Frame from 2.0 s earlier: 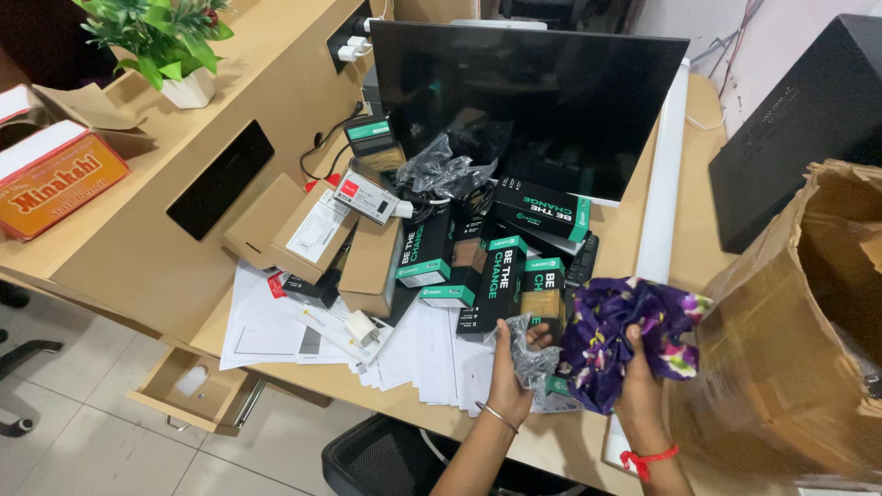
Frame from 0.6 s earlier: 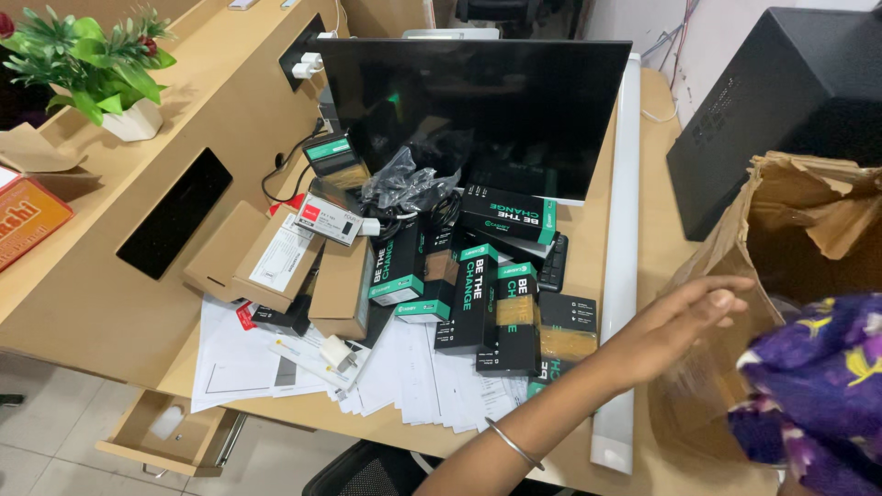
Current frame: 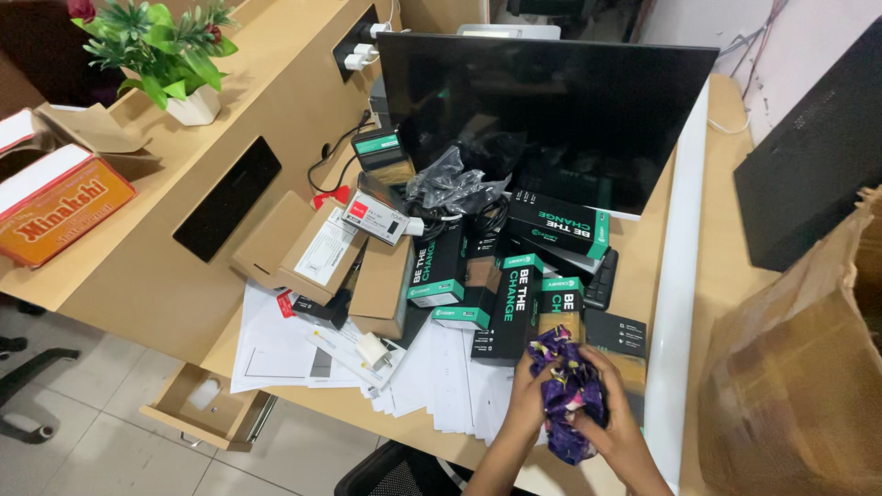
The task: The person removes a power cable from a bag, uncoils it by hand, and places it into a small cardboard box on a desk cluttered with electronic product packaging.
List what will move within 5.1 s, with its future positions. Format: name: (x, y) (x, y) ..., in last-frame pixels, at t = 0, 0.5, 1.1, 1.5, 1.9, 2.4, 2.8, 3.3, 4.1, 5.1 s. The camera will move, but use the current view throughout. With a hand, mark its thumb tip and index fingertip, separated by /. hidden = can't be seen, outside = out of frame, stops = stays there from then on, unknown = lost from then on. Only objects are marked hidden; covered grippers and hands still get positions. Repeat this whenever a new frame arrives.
purple floral cloth: (568, 391) (553, 373) (567, 364) (561, 368) (591, 334) (528, 350) (558, 370) (571, 384) (549, 393) (604, 362)
large clear bag with black cable: (456, 185) (456, 185) (456, 185) (457, 185) (488, 242) (519, 333) (546, 413) (527, 372) (508, 359) (541, 388)
left hand: (565, 361)/(565, 343) (539, 356)/(537, 330) (474, 218)/(466, 189) (462, 215)/(457, 207) (455, 252)/(468, 245) (499, 360)/(532, 340) (532, 368)/(554, 364) (497, 355)/(509, 347) (487, 352)/(500, 334) (543, 384)/(547, 353)
right hand: (571, 415)/(588, 355) (560, 350)/(550, 334) (586, 338)/(572, 332) (581, 343)/(569, 336) (616, 318)/(604, 304) (498, 382)/(501, 339) (558, 349)/(569, 364) (559, 378)/(553, 366) (536, 396)/(543, 375) (596, 345)/(592, 341)

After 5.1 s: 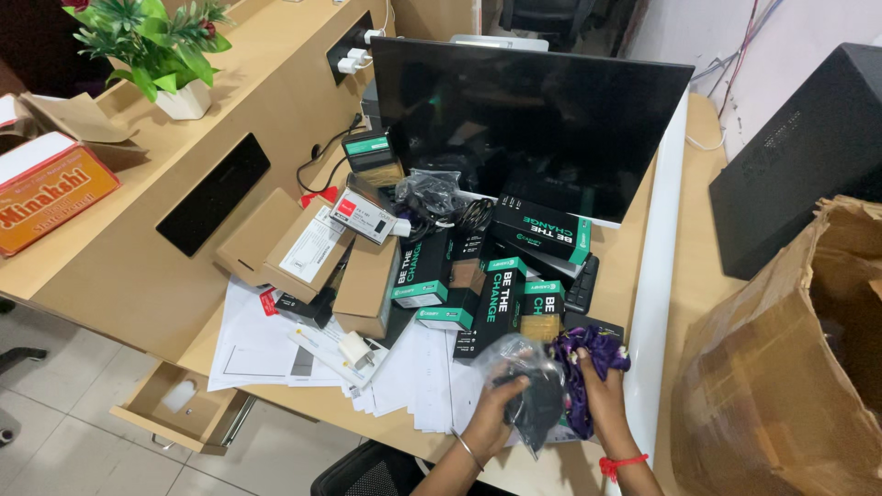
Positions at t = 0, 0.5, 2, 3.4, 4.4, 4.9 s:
purple floral cloth: (590, 369) (544, 386) (544, 375) (516, 374) (703, 390) outside
large clear bag with black cable: (528, 390) (493, 365) (512, 394) (481, 357) (629, 333) (881, 402)
left hand: (529, 387)/(535, 357) (499, 363)/(491, 345) (508, 367)/(524, 362) (495, 362)/(513, 352) (625, 322)/(657, 321) (667, 365)/(671, 341)
right hand: (583, 352)/(579, 348) (521, 379)/(518, 376) (535, 376)/(539, 360) (497, 398)/(517, 355) (652, 407)/(669, 380) (742, 409)/(786, 378)

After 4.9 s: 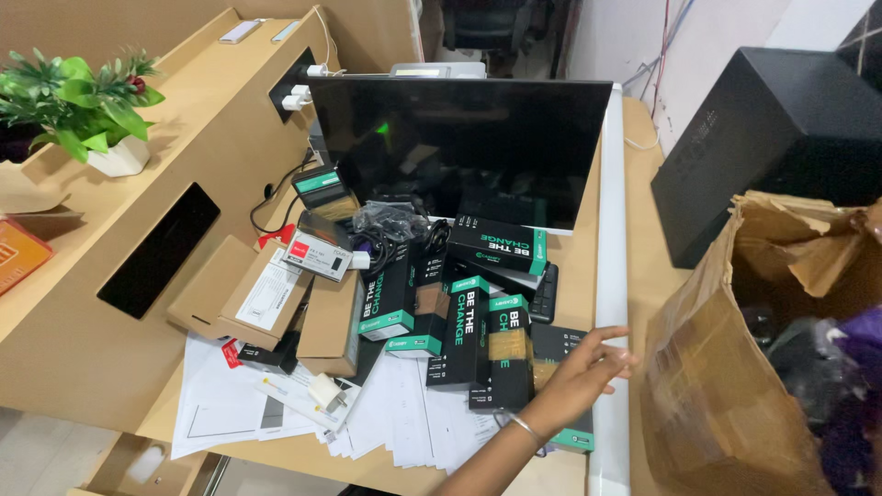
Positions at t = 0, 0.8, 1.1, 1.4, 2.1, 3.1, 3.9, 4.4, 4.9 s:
purple floral cloth: (857, 379) (465, 399) (432, 395) (442, 339) (465, 332) (402, 400) (465, 394) (424, 440) (410, 405)
clear bag with coiled black cable: (390, 222) (390, 222) (390, 222) (390, 222) (403, 235) hidden (424, 416) (413, 397) (423, 408)
left hand: (626, 357)/(628, 332) (454, 387)/(460, 371) (419, 385)/(421, 367) (388, 292)/(393, 279) (424, 228)/(421, 225) (414, 378)/(451, 373) (399, 380)/(432, 376) (382, 372)/(419, 358) (410, 389)/(444, 372)
right hand: (696, 388)/(730, 353) (452, 427)/(457, 389) (425, 407)/(431, 378) (424, 341)/(432, 326) (449, 332)/(463, 325) (396, 408)/(408, 360) (464, 389)/(455, 387) (443, 447)/(445, 411) (394, 436)/(403, 382)

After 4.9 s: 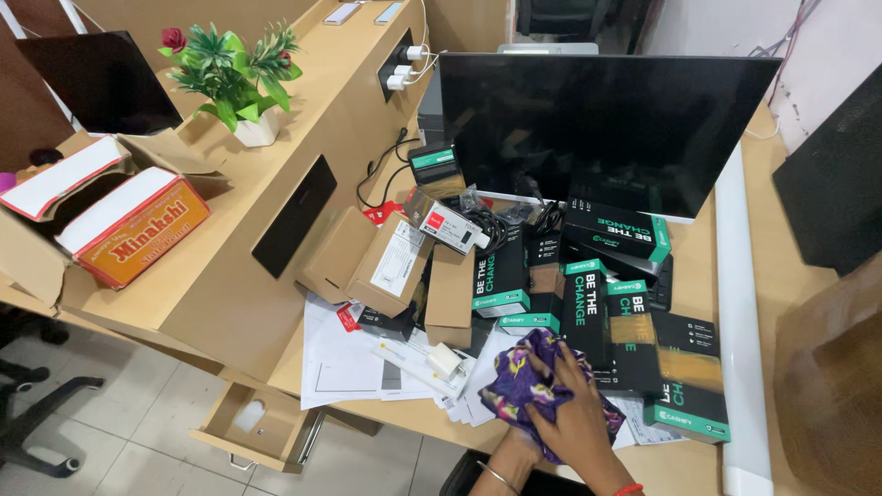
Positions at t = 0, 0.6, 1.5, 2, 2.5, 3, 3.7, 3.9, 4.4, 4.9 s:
purple floral cloth: (540, 383) (614, 354) (577, 366) (590, 378) (550, 373) (607, 340) (880, 445) outside outside (619, 352)
clear bag with coiled black cable: (543, 388) (556, 403) (530, 360) (543, 355) (571, 376) (601, 401) (861, 334) outside hidden hidden
left hand: (526, 368)/(561, 354) (532, 366)/(562, 371) (495, 349)/(521, 329) (562, 355)/(559, 350) (566, 377)/(563, 361) (610, 417)/(595, 390) outside/(820, 295) outside outside/(860, 314) (579, 336)/(584, 331)
right hand: (525, 412)/(533, 361) (623, 345)/(619, 337) (546, 397)/(549, 364) (562, 376)/(567, 365) (554, 399)/(560, 380) (631, 370)/(637, 349) (860, 426)/(841, 394) outside outside/(866, 376) (598, 360)/(602, 342)

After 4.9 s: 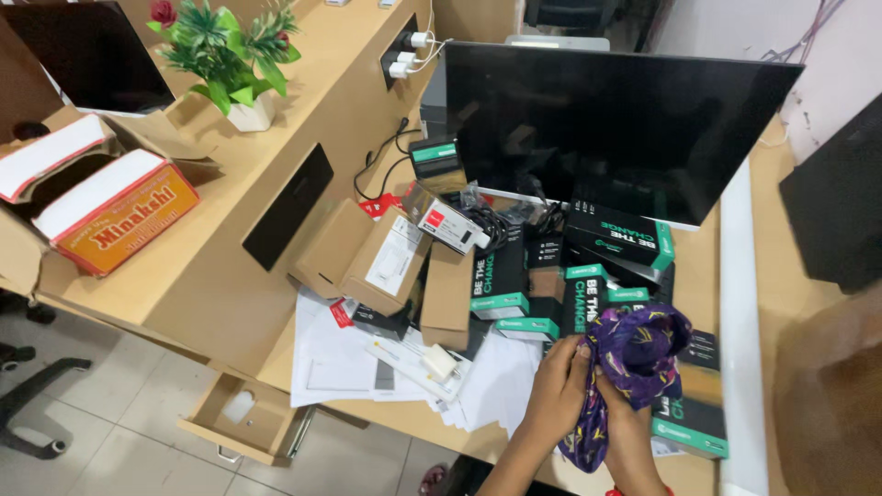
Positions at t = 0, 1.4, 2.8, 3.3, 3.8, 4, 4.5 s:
purple floral cloth: (627, 365) (535, 268) (568, 302) (662, 331) (614, 357) (652, 363) (616, 380)
small clear bag with black item: (469, 197) (484, 217) hidden (602, 333) (577, 326) (614, 334) (576, 364)
left hand: (586, 348)/(592, 342) (485, 205)/(478, 200) (531, 280)/(536, 268) (604, 343)/(608, 337) (569, 363)/(602, 350) (598, 370)/(610, 350) (591, 371)/(588, 353)
right hand: (604, 372)/(608, 351) (517, 267)/(531, 260) (571, 314)/(595, 306) (675, 331)/(673, 317) (591, 383)/(597, 362) (611, 367)/(607, 356) (611, 388)/(604, 385)

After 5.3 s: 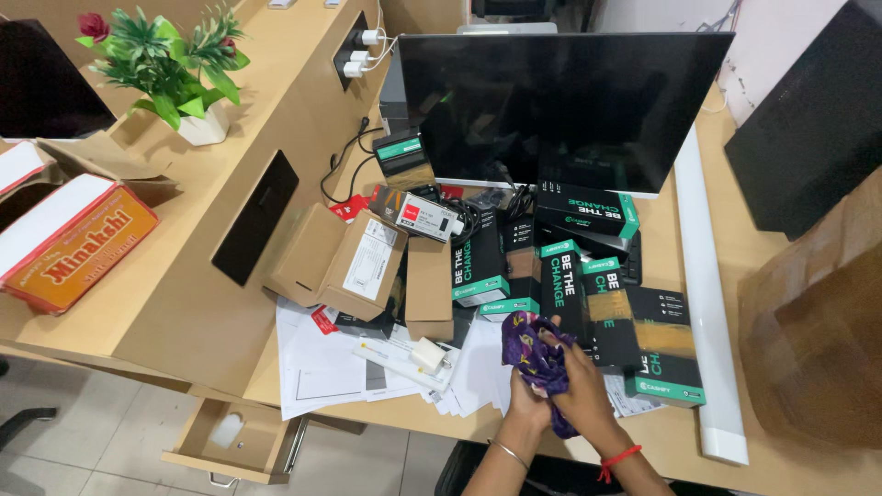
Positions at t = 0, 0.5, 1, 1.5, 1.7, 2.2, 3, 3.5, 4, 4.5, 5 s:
purple floral cloth: (537, 358) (562, 355) (569, 350) (546, 360) (538, 357) (598, 348) (766, 366) outside (814, 299) (411, 353) (343, 353)
small clear bag with black item: hidden hidden (536, 347) (547, 404) (552, 411) (595, 410) (780, 277) hidden hidden hidden hidden
left hand: (529, 343)/(544, 326) (542, 345)/(561, 339) (512, 336)/(536, 326) (551, 366)/(556, 354) (552, 366)/(557, 351) (579, 372)/(599, 382) (764, 287)/(772, 280) (785, 299)/(784, 283) (636, 310)/(643, 297) (412, 347)/(414, 322) (343, 348)/(349, 331)
right hand: (547, 383)/(547, 329) (567, 366)/(567, 347) (579, 363)/(581, 337) (568, 381)/(554, 346) (558, 374)/(553, 346) (603, 357)/(609, 345) (760, 353)/(778, 327) outside (817, 325)/(835, 290) (407, 371)/(413, 335) (333, 373)/(352, 336)

